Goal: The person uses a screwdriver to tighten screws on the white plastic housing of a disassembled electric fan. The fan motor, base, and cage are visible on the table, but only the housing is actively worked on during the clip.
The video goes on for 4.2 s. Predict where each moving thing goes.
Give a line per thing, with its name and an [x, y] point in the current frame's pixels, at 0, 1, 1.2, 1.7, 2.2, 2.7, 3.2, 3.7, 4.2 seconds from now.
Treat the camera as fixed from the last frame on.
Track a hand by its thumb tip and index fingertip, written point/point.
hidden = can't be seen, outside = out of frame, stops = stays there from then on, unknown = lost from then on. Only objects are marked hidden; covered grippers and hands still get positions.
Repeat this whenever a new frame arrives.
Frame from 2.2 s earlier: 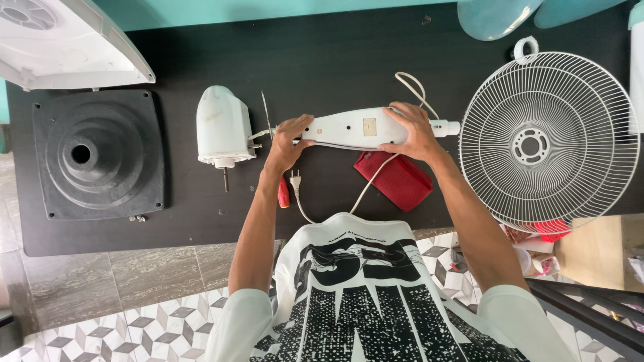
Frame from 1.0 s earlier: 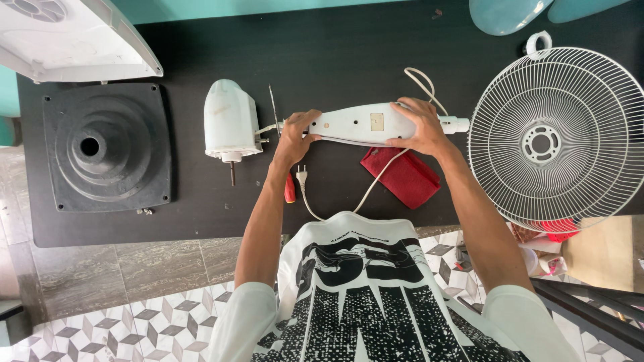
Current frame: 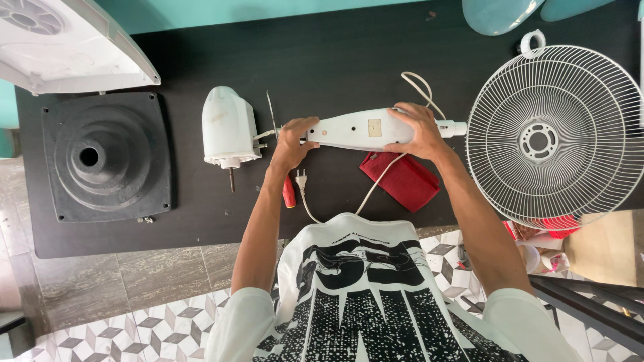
red-handled screwdriver: [283, 161] [282, 149] [282, 153] [321, 132] [404, 129] [489, 138] [500, 134] [466, 147] [416, 161]
left hand: [318, 146]/[316, 119] [295, 172]/[279, 165] [290, 173]/[283, 166] [320, 142]/[325, 141] [376, 136]/[376, 131] [379, 152]/[375, 103] [371, 157]/[373, 110] [375, 156]/[375, 107] [382, 157]/[379, 108]
right hand: [387, 151]/[389, 112] [360, 149]/[378, 113] [361, 146]/[377, 115] [334, 172]/[332, 144] [404, 156]/[414, 138] [533, 147]/[525, 132] [535, 142]/[521, 125] [461, 153]/[465, 141] [416, 170]/[405, 156]

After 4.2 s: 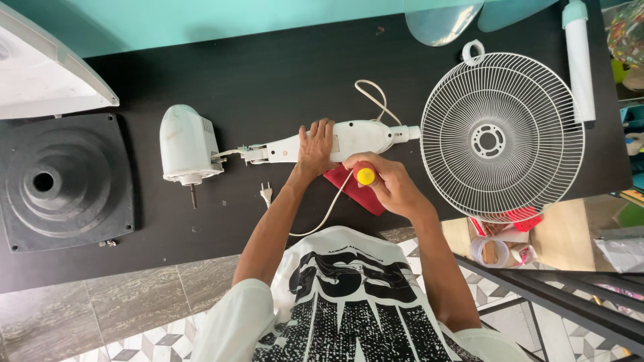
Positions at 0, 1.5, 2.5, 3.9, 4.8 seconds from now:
red-handled screwdriver: [358, 167] [388, 156] [368, 162] [398, 185] [380, 169]
right hand: [363, 176]/[350, 163] [380, 160]/[401, 151] [362, 167]/[383, 159] [403, 198]/[423, 200] [377, 178]/[389, 174]

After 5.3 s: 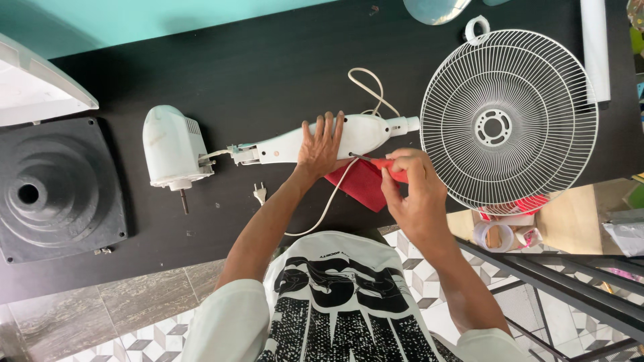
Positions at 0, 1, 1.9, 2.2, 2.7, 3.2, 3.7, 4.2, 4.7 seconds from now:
red-handled screwdriver: [378, 163] [372, 167] [359, 159] [363, 154] [376, 154] [361, 161] [366, 155] [360, 163] [368, 155]
right hand: [383, 171]/[397, 169] [370, 174]/[373, 156] [361, 168]/[351, 157] [371, 157]/[366, 145] [375, 150]/[395, 134] [369, 167]/[360, 154] [364, 150]/[376, 131] [377, 179]/[365, 166] [363, 154]/[375, 146]

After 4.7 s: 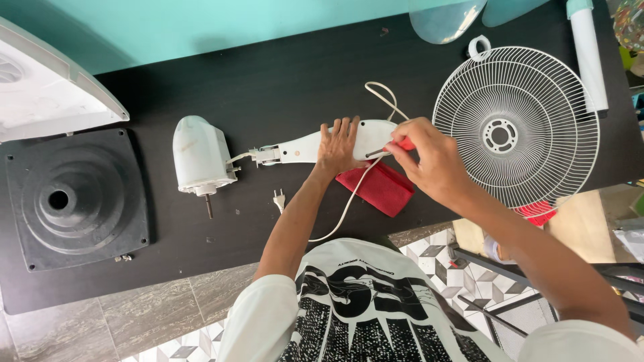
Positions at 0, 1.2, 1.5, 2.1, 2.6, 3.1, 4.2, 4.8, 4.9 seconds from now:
red-handled screwdriver: [392, 148] [395, 130] [397, 133] [401, 154] [389, 166] [390, 162] [396, 173] [394, 170] [393, 168]
left hand: [368, 170]/[355, 117] [351, 170]/[355, 121] [352, 170]/[352, 121] [358, 144]/[341, 126] [356, 144]/[338, 129] [356, 145]/[339, 131] [351, 139]/[332, 133] [355, 138]/[330, 139] [355, 138]/[331, 140]
right hand: [388, 147]/[399, 139] [397, 122]/[408, 104] [397, 121]/[411, 100] [408, 164]/[414, 145] [392, 180]/[392, 169] [390, 167]/[409, 157] [393, 180]/[416, 168] [399, 188]/[400, 174] [396, 183]/[400, 174]

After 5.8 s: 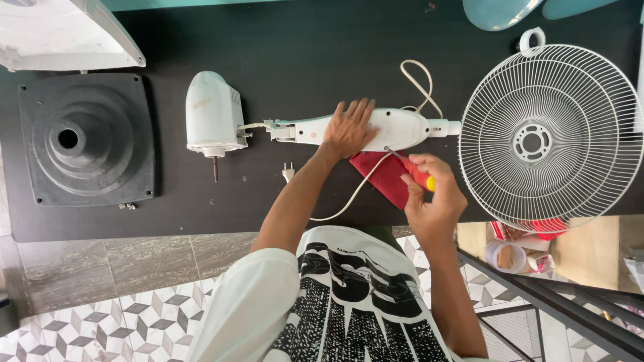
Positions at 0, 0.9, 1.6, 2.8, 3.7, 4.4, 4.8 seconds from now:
red-handled screwdriver: [409, 165] [420, 108] [421, 130] [416, 149] [422, 150] stops
left hand: [378, 130]/[372, 98] [374, 152]/[396, 108] [376, 153]/[395, 106] [382, 153]/[396, 108] [378, 154]/[395, 109] [372, 143]/[377, 104] [377, 130]/[360, 109]
right hand: [406, 170]/[423, 165] [416, 93]/[439, 66] [423, 133]/[428, 111] [406, 162]/[408, 144] [423, 152]/[438, 139] [431, 164]/[435, 139] [422, 165]/[425, 144]

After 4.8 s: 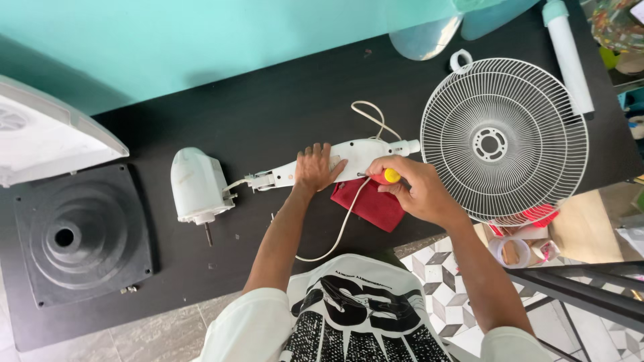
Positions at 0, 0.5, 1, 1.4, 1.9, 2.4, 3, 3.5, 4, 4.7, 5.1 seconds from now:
right hand: [380, 186]/[375, 168] [371, 172]/[389, 154] [378, 188]/[373, 178] [383, 175]/[385, 160] [393, 186]/[378, 162] [380, 188]/[379, 182] [381, 171]/[396, 155] [384, 184]/[364, 169] [380, 176]/[380, 162] [380, 186]/[366, 160] [384, 177]/[387, 161]

